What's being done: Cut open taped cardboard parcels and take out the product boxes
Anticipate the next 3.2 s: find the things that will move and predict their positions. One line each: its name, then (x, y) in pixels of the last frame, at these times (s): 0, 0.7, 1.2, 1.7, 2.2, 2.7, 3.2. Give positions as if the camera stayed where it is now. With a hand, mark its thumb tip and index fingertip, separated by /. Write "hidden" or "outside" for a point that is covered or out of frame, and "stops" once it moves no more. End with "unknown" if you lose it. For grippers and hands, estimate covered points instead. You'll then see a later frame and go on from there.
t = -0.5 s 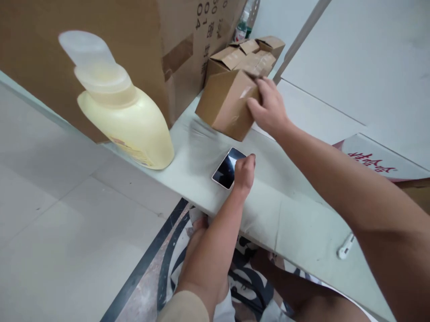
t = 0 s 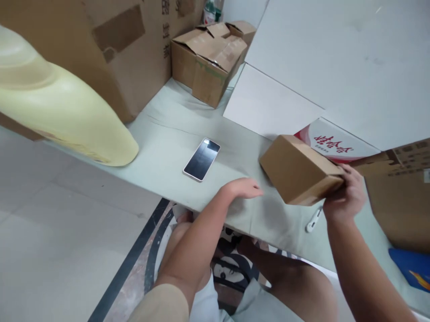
small plain cardboard parcel: (301, 170) (299, 183) (304, 190) (307, 193) stops
white utility knife: (314, 219) (318, 218) (320, 217) (406, 227) (388, 226) (361, 222) (381, 225)
left hand: (260, 194)/(250, 192) (276, 158)/(265, 160) (287, 177)/(280, 159) (288, 182)/(283, 165) (289, 184)/(284, 167) stops
right hand: (349, 183)/(335, 162) (306, 200)/(324, 190) (314, 209)/(320, 205) (365, 214)/(362, 198) (336, 205)/(332, 201) (319, 203)/(313, 197) (333, 204)/(337, 208)

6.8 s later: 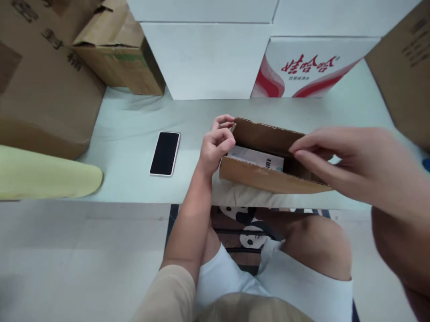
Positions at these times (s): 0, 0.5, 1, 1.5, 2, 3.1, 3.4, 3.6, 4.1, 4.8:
small plain cardboard parcel: (272, 161) (276, 161) (275, 153) (276, 150) (266, 140) (258, 118) stops
white and teal lint remover box: (259, 160) (262, 155) (267, 148) (266, 143) (378, 84) (296, 222) (287, 207) (291, 183) (313, 42) (365, 125)
left hand: (235, 141)/(228, 148) (241, 140)/(233, 150) (243, 136)/(235, 147) (239, 137)/(234, 147) (234, 132)/(233, 142) (279, 244)/(263, 194) (286, 229)/(256, 189) (295, 215)/(260, 167) (330, 15)/(317, 46) (210, 142)/(209, 151)

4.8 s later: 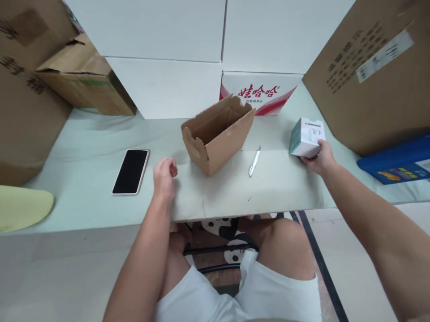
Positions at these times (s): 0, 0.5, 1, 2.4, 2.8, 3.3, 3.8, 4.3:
small plain cardboard parcel: (218, 136) (218, 136) (218, 136) (319, 115) (307, 101) (281, 100) stops
white and teal lint remover box: (307, 138) (298, 120) (290, 104) (291, 100) hidden hidden hidden hidden
left hand: (172, 160)/(172, 168) (186, 150)/(178, 162) (185, 144)/(179, 156) (187, 146)/(182, 160) (189, 145)/(184, 159) (184, 146)/(180, 161) (141, 155)/(140, 172) (129, 157)/(128, 177)

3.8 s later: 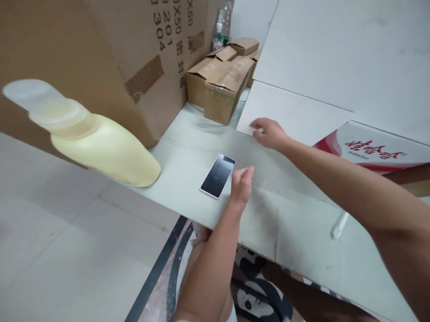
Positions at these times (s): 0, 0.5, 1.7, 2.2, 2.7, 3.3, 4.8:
cardboard parcel with green print: (227, 89) (224, 89) (317, 157) (327, 174) (350, 195) (350, 203) (367, 215)
left hand: (251, 166)/(246, 181) (242, 163)/(235, 180) (236, 166)/(231, 182) (268, 167)/(263, 183) (297, 177)/(287, 155) (312, 189)/(303, 164) (335, 205)/(311, 184)
right hand: (255, 134)/(249, 128) (219, 106)/(218, 93) (389, 163)/(362, 146) (373, 204)/(372, 189) (422, 233)/(395, 219) (398, 230)/(394, 219) unknown

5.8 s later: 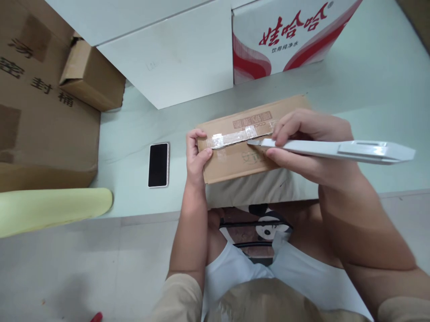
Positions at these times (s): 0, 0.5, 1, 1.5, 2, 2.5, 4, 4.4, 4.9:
white utility knife: (336, 149) (342, 146) (350, 151) (380, 132) (376, 154) (375, 148) (396, 122) hidden hidden
cardboard parcel with green print: (254, 140) (254, 140) (254, 140) (259, 138) (253, 140) (253, 138) (259, 140) (258, 140) (267, 149)
left hand: (210, 152)/(203, 137) (210, 152)/(203, 137) (210, 152)/(202, 138) (209, 152)/(202, 137) (209, 151)/(201, 136) (210, 149)/(201, 136) (198, 153)/(193, 130) (204, 149)/(192, 131) (201, 140)/(194, 154)
right hand: (261, 152)/(280, 151) (263, 145)/(281, 146) (274, 141)/(287, 145) (311, 129)/(326, 125) (299, 144)/(309, 137) (287, 139)/(303, 135) (398, 93)/(359, 109) (297, 129)/(298, 132) (327, 140)/(325, 133)

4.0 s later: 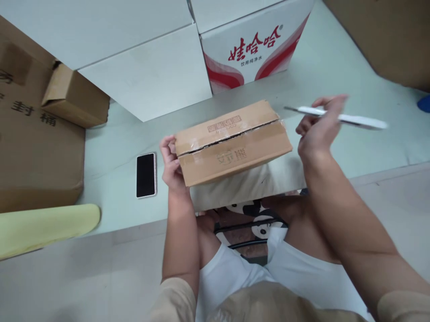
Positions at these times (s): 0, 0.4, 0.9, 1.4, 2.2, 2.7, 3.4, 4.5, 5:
cardboard parcel with green print: (232, 143) (231, 143) (234, 150) (234, 156) (235, 158) (217, 167) (198, 183) (172, 192) (167, 207)
light blue product box: hidden hidden (229, 155) (229, 155) (229, 155) (239, 168) (218, 161) (237, 144) (247, 127)
left hand: (177, 160)/(171, 139) (182, 155)/(171, 141) (177, 148)/(175, 161) (186, 164)/(203, 159) (181, 202)/(177, 164) (175, 202)/(179, 173) (112, 200)/(166, 195) (60, 220)/(143, 200) (64, 215)/(140, 202)
right hand: (332, 96)/(311, 110) (268, 131)/(270, 133) (275, 138)/(278, 132) (260, 159)/(250, 160) (304, 129)/(304, 149) (202, 185)/(191, 177) (206, 186)/(211, 176) (252, 172)/(207, 136) unknown

